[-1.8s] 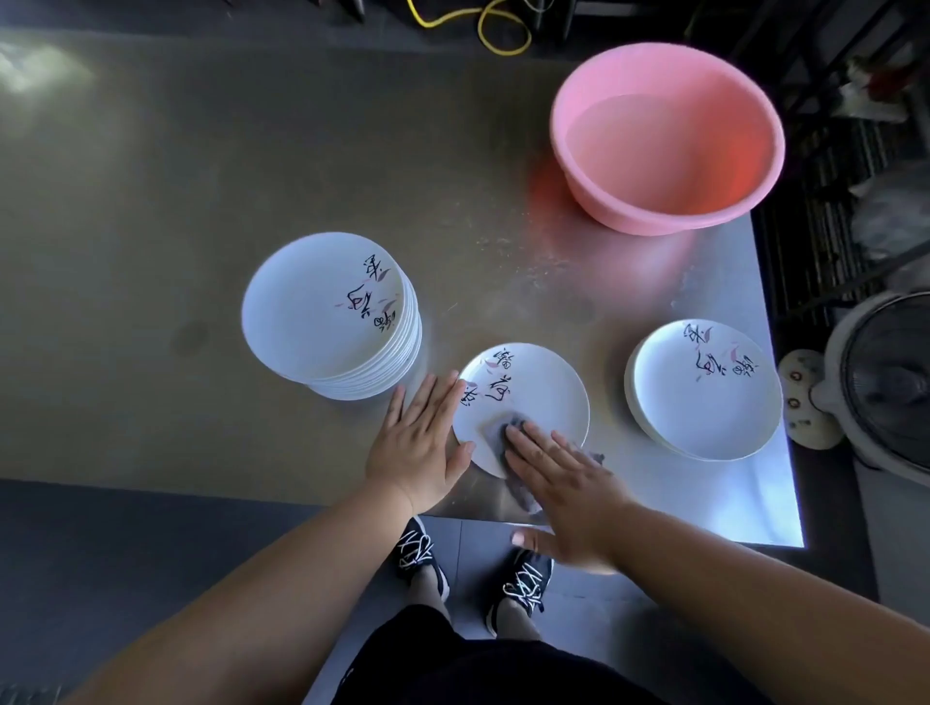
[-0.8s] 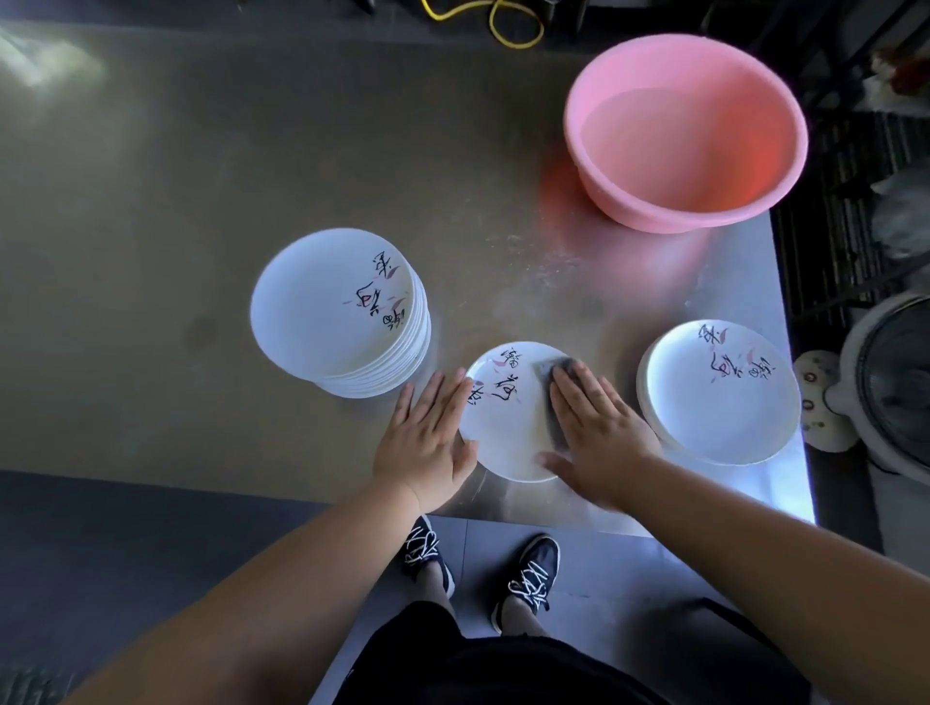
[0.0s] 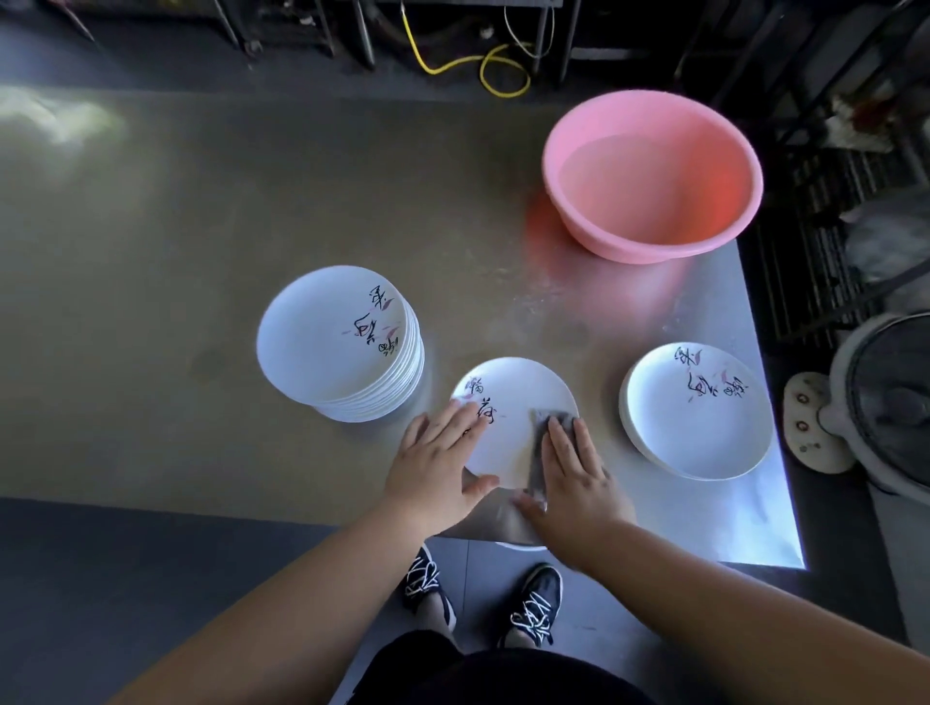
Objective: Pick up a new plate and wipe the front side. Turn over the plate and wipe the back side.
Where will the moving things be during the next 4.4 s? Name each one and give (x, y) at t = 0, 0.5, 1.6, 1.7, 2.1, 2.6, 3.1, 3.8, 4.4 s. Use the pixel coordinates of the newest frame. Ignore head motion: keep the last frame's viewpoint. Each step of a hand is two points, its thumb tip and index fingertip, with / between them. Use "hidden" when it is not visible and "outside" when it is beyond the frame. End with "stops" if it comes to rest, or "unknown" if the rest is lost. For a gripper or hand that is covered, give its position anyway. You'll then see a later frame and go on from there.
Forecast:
white plate with calligraphy: (513, 423) (520, 425) (521, 421) (521, 423) (512, 423) (508, 408) (513, 416) (541, 337) (591, 247)
gray wiping cloth: (548, 436) (553, 431) (557, 433) (549, 452) (545, 450) (558, 412) (563, 435) (600, 381) (588, 158)
left hand: (494, 475)/(481, 418) (507, 482)/(487, 431) (496, 489)/(491, 459) (498, 489)/(492, 461) (509, 488)/(495, 462) (494, 474)/(490, 450) (480, 434)/(445, 412) (444, 304)/(463, 345) (523, 233)/(530, 182)
right hand: (516, 486)/(553, 423) (530, 479)/(555, 415) (523, 479)/(555, 423) (516, 498)/(546, 441) (511, 504)/(538, 444) (540, 453)/(555, 417) (556, 415)/(581, 419) (644, 322)/(622, 352) (610, 162)/(608, 76)

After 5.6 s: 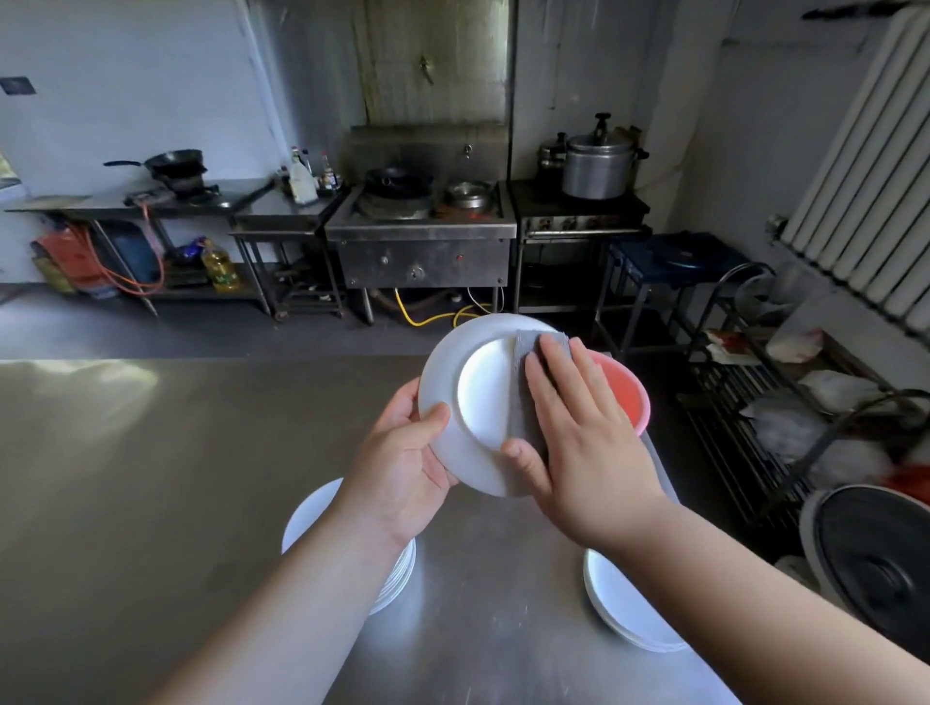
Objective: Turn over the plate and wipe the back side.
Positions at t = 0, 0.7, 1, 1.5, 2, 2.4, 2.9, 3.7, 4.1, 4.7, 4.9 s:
white plate with calligraphy: (503, 404) (497, 395) (509, 381) (509, 392) (540, 396) (515, 389) (537, 387) (500, 382) (497, 434) (651, 540) (675, 576)
gray wiping cloth: (530, 392) (561, 379) (581, 386) (572, 400) (606, 362) (575, 383) (588, 352) (550, 392) (587, 475) (748, 591) (757, 588)
left hand: (447, 408)/(455, 375) (441, 404)/(441, 361) (466, 411)/(456, 364) (445, 389)/(458, 349) (484, 395)/(487, 353) (464, 389)/(466, 353) (489, 384)/(489, 343) (463, 402)/(461, 363) (452, 441)/(462, 401) (591, 483)/(600, 502) (618, 555)/(627, 557)
right hand: (506, 431)/(542, 361) (554, 408)/(569, 347) (557, 414)/(591, 357) (553, 437)/(583, 369) (609, 378)/(594, 337) (556, 417)/(578, 357) (604, 350)/(581, 325) (519, 423)/(561, 371) (572, 432)/(583, 473) (719, 530)/(717, 550) (741, 580)/(732, 560)

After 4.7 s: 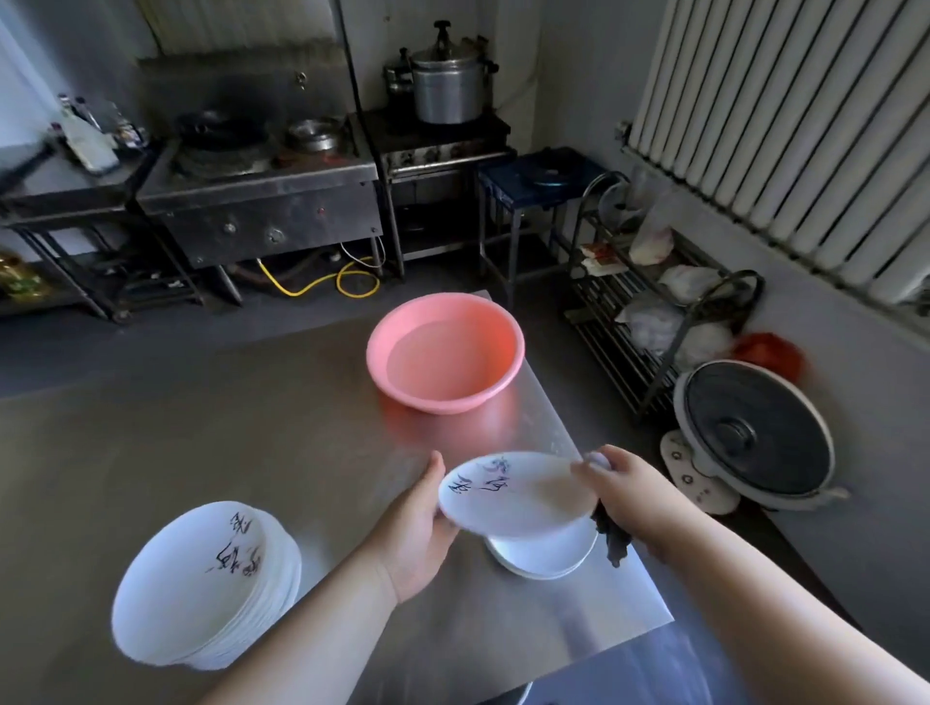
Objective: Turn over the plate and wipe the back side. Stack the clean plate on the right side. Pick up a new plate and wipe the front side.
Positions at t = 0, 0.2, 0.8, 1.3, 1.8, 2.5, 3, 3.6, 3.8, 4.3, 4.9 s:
white plate with calligraphy: (517, 494) (549, 517) (544, 511) stops
white plate with calligraphy: (189, 583) (189, 583) (189, 583) (189, 583) (189, 583) (203, 576) (298, 563) (394, 605) (395, 601) (400, 597) (401, 594)
gray wiping cloth: (610, 516) (623, 503) (589, 491) (579, 485) (360, 504) (263, 550) (368, 535) (447, 575) (442, 568) (383, 593) (384, 575)
left hand: (450, 452)/(470, 464) (494, 513)/(506, 510) (492, 507)/(485, 494) (481, 504)/(463, 472) (223, 552)/(224, 555) (141, 597)/(128, 591) (216, 573)/(221, 570) (332, 619)/(330, 618) (341, 627)/(330, 602) (363, 645)/(344, 587) (371, 650)/(344, 589)
right hand: (579, 465)/(582, 482) (609, 499)/(600, 483) (589, 486)/(579, 468) (562, 479)/(578, 476) (352, 500)/(362, 499) (261, 537)/(271, 520) (358, 526)/(354, 508) (442, 568)/(436, 547) (436, 560)/(444, 541) (371, 651)/(382, 575) (381, 635)/(383, 569)

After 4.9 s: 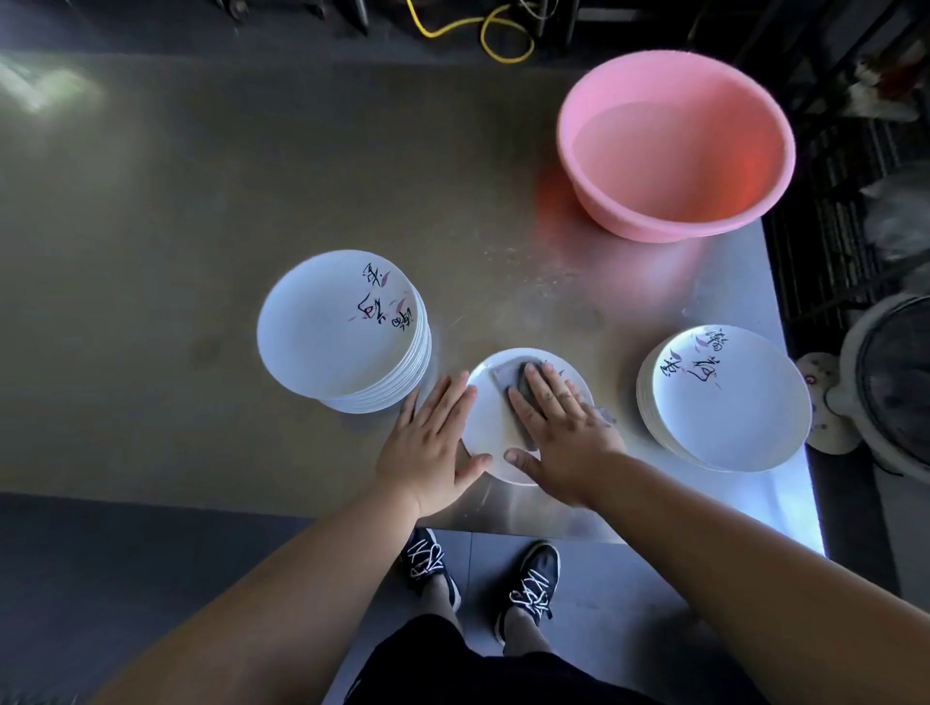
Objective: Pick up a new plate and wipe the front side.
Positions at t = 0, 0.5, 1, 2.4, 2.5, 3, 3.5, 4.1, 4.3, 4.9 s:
gray wiping cloth: (519, 392) (524, 421) (534, 457) (572, 402) (567, 375) (573, 386) (567, 419) (568, 426) (567, 412) (579, 475)
left hand: (485, 453)/(467, 387) (484, 450)/(467, 386) (484, 452)/(466, 387) (487, 460)/(484, 428) (493, 460)/(486, 431) (490, 468)/(488, 419) (515, 477)/(492, 441) (497, 463)/(499, 434) (502, 461)/(503, 442) (489, 415)/(456, 389)
right hand: (505, 448)/(515, 385) (507, 484)/(524, 427) (532, 534)/(554, 485) (535, 440)/(561, 390) (539, 416)/(559, 366) (552, 432)/(567, 382) (532, 465)/(557, 420) (535, 463)/(557, 420) (539, 459)/(557, 422) (574, 418)/(607, 412)

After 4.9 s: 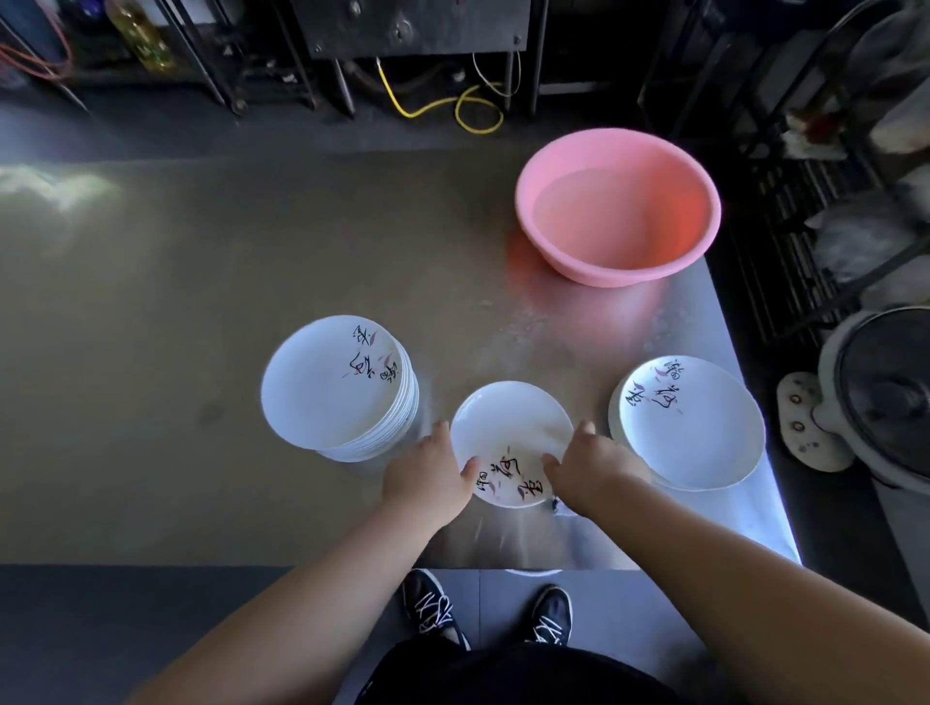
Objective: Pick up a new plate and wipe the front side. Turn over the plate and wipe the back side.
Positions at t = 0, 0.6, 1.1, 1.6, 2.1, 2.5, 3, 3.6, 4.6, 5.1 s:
white plate with calligraphy: (511, 445) (513, 381) (512, 236) (524, 152) (529, 83) (504, 87) (467, 121) (429, 128) (469, 75) (511, 44)
gray wiping cloth: (562, 503) (560, 416) (658, 248) outside (533, 16) (551, 62) (586, 107) (566, 120) (608, 106) outside
left hand: (475, 452)/(444, 431) (464, 356)/(452, 391) (440, 249)/(444, 201) (447, 165)/(449, 80) (429, 106)/(413, 17) (392, 113)/(377, 14) (336, 140)/(344, 22) (314, 160)/(313, 32) (361, 64)/outside (385, 13)/outside
right hand: (552, 450)/(583, 442) (587, 352)/(585, 386) (619, 233)/(663, 182) (534, 53)/outside (469, 234)/outside (487, 289)/(548, 59) (554, 221)/(591, 80) (575, 108)/outside (631, 31)/outside outside

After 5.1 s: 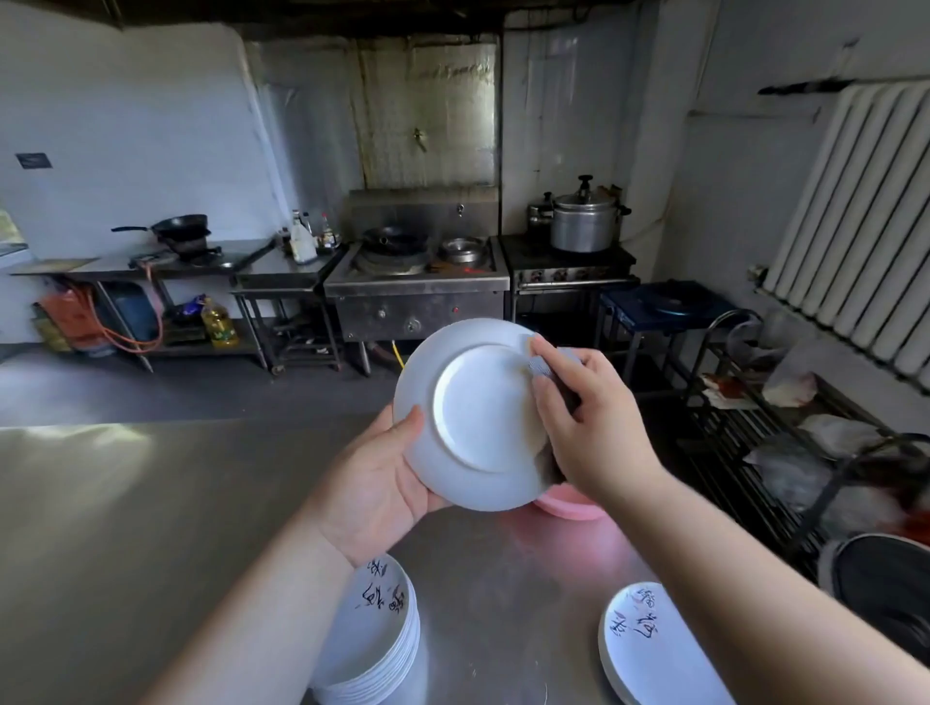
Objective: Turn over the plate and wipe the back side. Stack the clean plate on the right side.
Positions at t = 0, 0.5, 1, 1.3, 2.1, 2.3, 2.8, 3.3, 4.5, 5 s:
white plate with calligraphy: (484, 414) (468, 414) (458, 421) (449, 432) (628, 600) (677, 645) (705, 643) (682, 650) (667, 648) (667, 648)
gray wiping cloth: (557, 390) (535, 384) (530, 392) (522, 411) (743, 642) outside (801, 687) (740, 645) (438, 607) (411, 607)
left hand: (437, 416)/(454, 385) (440, 433)/(440, 388) (430, 431)/(439, 396) (427, 450)/(437, 419) (583, 590)/(590, 567) (632, 627)/(632, 614) (656, 632)/(649, 632) (631, 649)/(612, 612) (298, 612)/(287, 607) (294, 609)/(281, 616)
right hand: (540, 381)/(534, 338) (540, 374)/(554, 339) (527, 385)/(537, 359) (504, 415)/(537, 383) (697, 572)/(729, 627) (736, 595)/(768, 696) (765, 643)/(757, 631) (734, 645)/(720, 617) (415, 602)/(427, 575) (399, 610)/(406, 583)

